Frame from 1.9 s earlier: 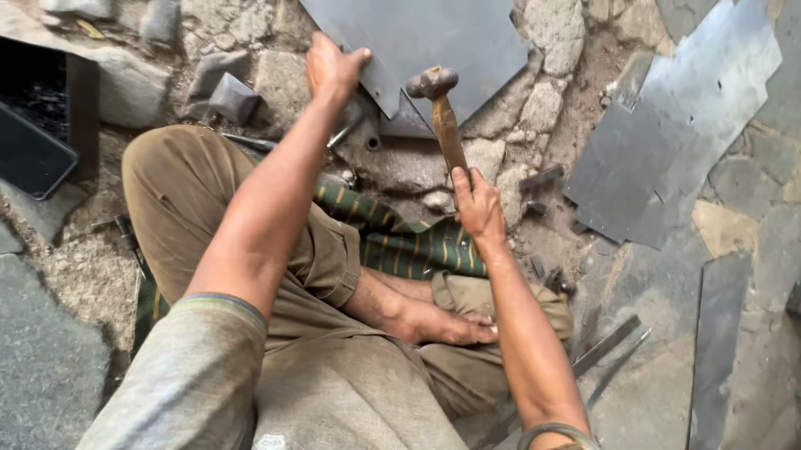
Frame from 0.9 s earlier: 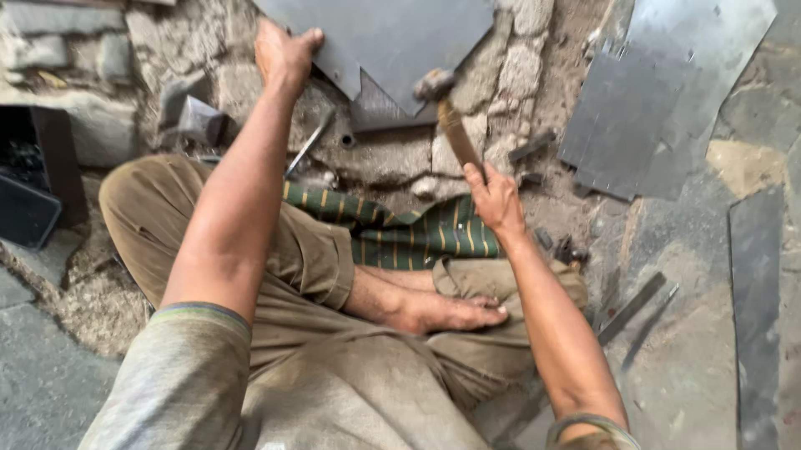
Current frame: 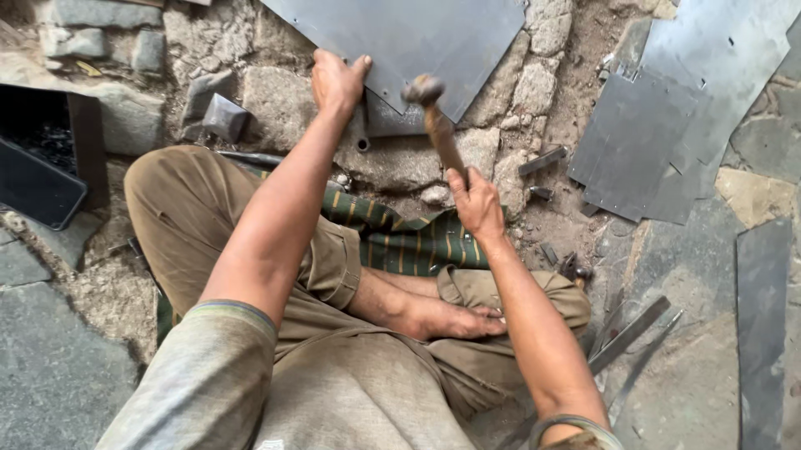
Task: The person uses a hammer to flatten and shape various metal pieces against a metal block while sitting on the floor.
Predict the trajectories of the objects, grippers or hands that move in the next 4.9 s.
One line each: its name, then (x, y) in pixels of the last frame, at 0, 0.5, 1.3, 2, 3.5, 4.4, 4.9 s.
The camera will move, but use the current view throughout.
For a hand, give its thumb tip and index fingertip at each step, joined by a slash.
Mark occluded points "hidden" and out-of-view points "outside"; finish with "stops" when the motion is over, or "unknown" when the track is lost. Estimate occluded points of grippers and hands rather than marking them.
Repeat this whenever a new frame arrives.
wooden-handled ball-peen hammer: (444, 143) (472, 237) (471, 304) (471, 304) (466, 277) (505, 256) (548, 215)
large notched metal sheet: (407, 48) (393, 43) (444, 59) (412, 62) (462, 86) stops
thick dark chisel: hidden hidden (338, 129) (336, 190) (294, 160) (401, 95) (407, 97)
left hand: (365, 62)/(328, 65) (360, 66)/(334, 64) (344, 141)/(323, 125) (332, 177)/(325, 182) (293, 158)/(283, 157) (416, 112)/(401, 89) (419, 111)/(407, 87)
right hand: (450, 167)/(460, 176) (478, 217)/(464, 248) (437, 174)/(436, 141) (431, 156)/(421, 126) (449, 259)/(452, 243) (484, 264)/(489, 242) (514, 237)/(531, 216)

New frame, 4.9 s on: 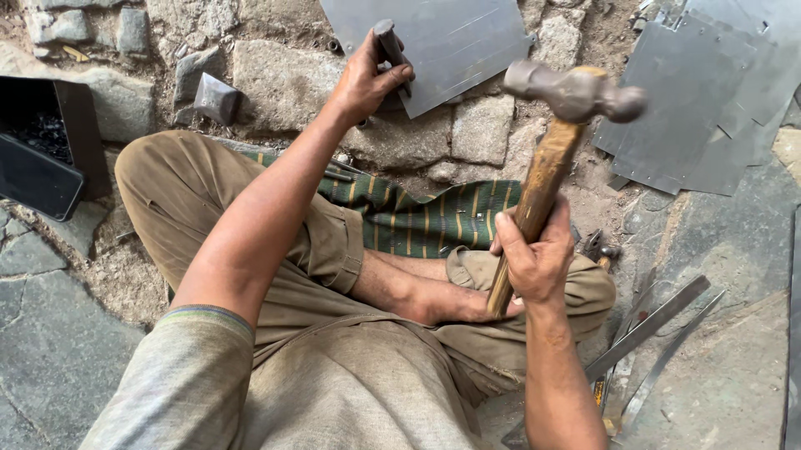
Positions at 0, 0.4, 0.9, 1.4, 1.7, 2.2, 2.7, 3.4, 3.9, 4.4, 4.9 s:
wooden-handled ball-peen hammer: (541, 188) (504, 149) (492, 254) (499, 247) (496, 259) (501, 269) (528, 227) (490, 231) (482, 323) stops
large notched metal sheet: (438, 44) (438, 44) (416, 24) (363, 31) (364, 33) (387, 26) (387, 26) (387, 26) (387, 26) outside (637, 137)
thick dark chisel: (393, 56) (426, 76) (331, 41) outside (297, 16) (391, 61) (411, 62) (383, 112) (372, 166) (372, 166) hidden
left hand: (410, 71)/(396, 43) (424, 94)/(425, 75) (356, 53)/(342, 55) outside outside (405, 63)/(379, 47) (422, 84)/(420, 60) (383, 121)/(390, 112) (292, 12)/outside (365, 35)/(364, 23) (550, 117)/(549, 92)
right hand: (505, 213)/(527, 188) (473, 173)/(496, 145) (498, 229)/(481, 231) (508, 224)/(490, 224) (501, 235)/(483, 234) (497, 256)/(483, 249) (514, 234)/(508, 230) (480, 201)/(469, 208) (417, 143)/(398, 145) (470, 80)/(466, 66) (644, 184)/(633, 175)

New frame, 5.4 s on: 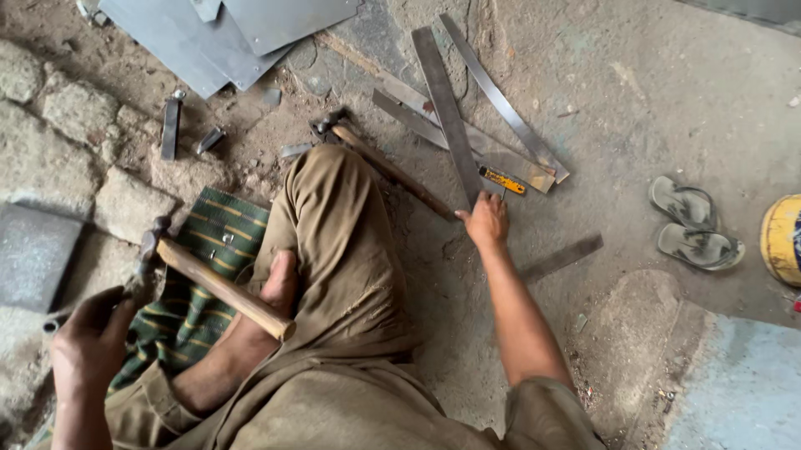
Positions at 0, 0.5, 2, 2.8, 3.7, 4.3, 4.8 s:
rust-spotted shiny metal strip: (473, 138) (473, 138) (474, 83) (512, 43) (77, 207) (32, 117) (37, 120)
long dark metal strip: (451, 131) (482, 169) (464, 230) (464, 230) hidden hidden hidden
left hand: (129, 303)/(118, 293) (112, 316)/(106, 313) (131, 262)/(131, 258) (135, 225)/(131, 220) outside (54, 208)/(56, 205) (29, 218)/(21, 218)
right hand: (456, 211)/(485, 195) (468, 189)/(499, 188) (524, 128)/(543, 106) (583, 89)/(592, 79) (235, 96)/(250, 106) (131, 100)/(134, 74) (96, 81)/(97, 82)

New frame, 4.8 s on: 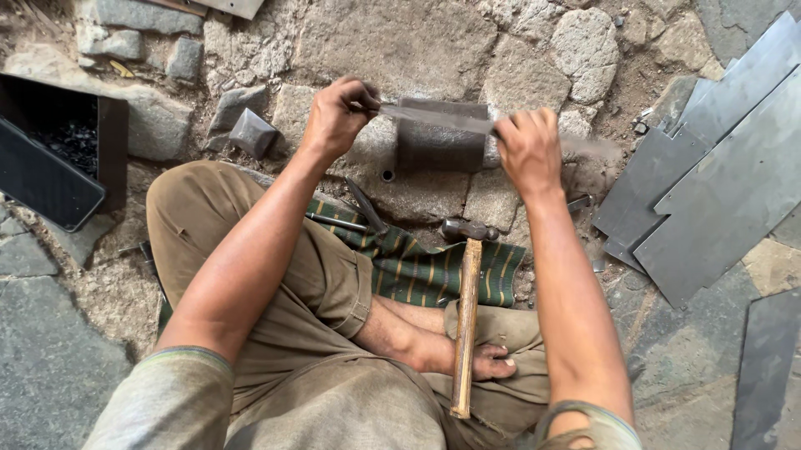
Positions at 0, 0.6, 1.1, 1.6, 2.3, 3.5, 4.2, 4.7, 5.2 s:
wooden-handled ball-peen hammer: (467, 319) (467, 319) (467, 319) (467, 319) (467, 319) (467, 319) (467, 319) (467, 319) (488, 302)
thin steel punch: (335, 222) (335, 222) (335, 222) (335, 222) (369, 219) (415, 161) (397, 139) (395, 133) (412, 145)
rust-spotted shiny metal strip: (488, 127) (489, 129) (512, 142) (489, 130) (524, 133) (517, 135) (518, 155) (523, 160) (521, 166)
left hand: (373, 111)/(374, 108) (370, 121)/(372, 106) (390, 126)/(390, 115) (370, 98)/(377, 95) (367, 193)/(356, 201) (407, 173)/(405, 152) (404, 147)/(402, 144) (397, 142)/(394, 138) (412, 116)/(404, 111)
right hand: (504, 126)/(503, 125) (476, 152)/(494, 112) (499, 163)/(512, 125) (508, 152)/(509, 133) (449, 189)/(455, 176) (517, 160)/(523, 120) (513, 165)/(512, 136) (515, 174)/(527, 134) (468, 301)/(476, 277)

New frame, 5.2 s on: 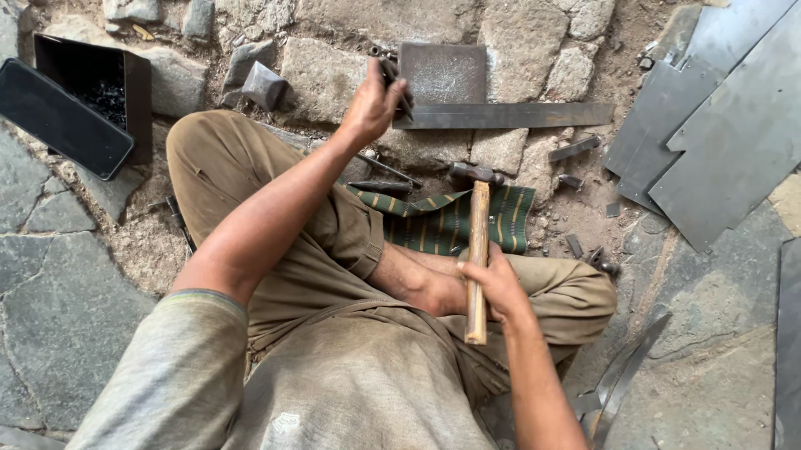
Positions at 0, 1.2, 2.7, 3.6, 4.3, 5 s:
wooden-handled ball-peen hammer: (478, 255) (541, 178) (652, 223) (486, 192) (468, 258) (468, 258)
thin steel punch: (396, 93) (425, 100) (371, 63) (376, 59) (354, 56) (332, 54)
rust-spotted shiny metal strip: (503, 115) (503, 115) (500, 98) (508, 85) (515, 94) (435, 93)
small pyramid-shaped metal block: (263, 85) (263, 85) (263, 85) (263, 85) (197, 98) (187, 101)
left hand: (401, 80)/(393, 77) (429, 110)/(421, 107) (400, 86)/(393, 90) (403, 82)/(385, 82) (257, 88)/(252, 79) (351, 74)/(341, 71)
right hand: (461, 262)/(469, 242) (515, 230)/(507, 223) (504, 184)/(512, 159) (491, 208)/(479, 222) (514, 139)/(539, 102) (506, 144)/(500, 112)

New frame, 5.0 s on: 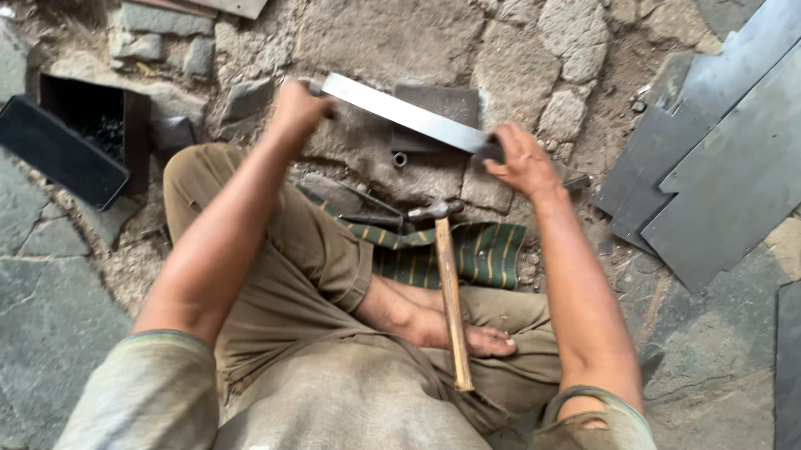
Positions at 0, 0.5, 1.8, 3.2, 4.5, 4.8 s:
wooden-handled ball-peen hammer: (451, 297) (451, 297) (682, 375) (658, 357) (453, 293) (457, 285)
thin steel punch: (313, 87) (266, 98) (418, 133) (376, 94) (370, 123) (379, 99)
rust-spotted shiny metal strip: (419, 121) (398, 142) (392, 139) (397, 115) (279, 95) (286, 89)
left hand: (335, 104)/(325, 101) (271, 108)/(260, 116) (419, 146)/(409, 138) (388, 110)/(360, 111) (358, 135)/(378, 120) (376, 118)/(384, 103)
right hand: (491, 172)/(484, 141) (444, 170)/(442, 136) (611, 368)/(665, 318) (561, 295)/(557, 229) (463, 235)/(478, 216) (445, 262)/(480, 235)

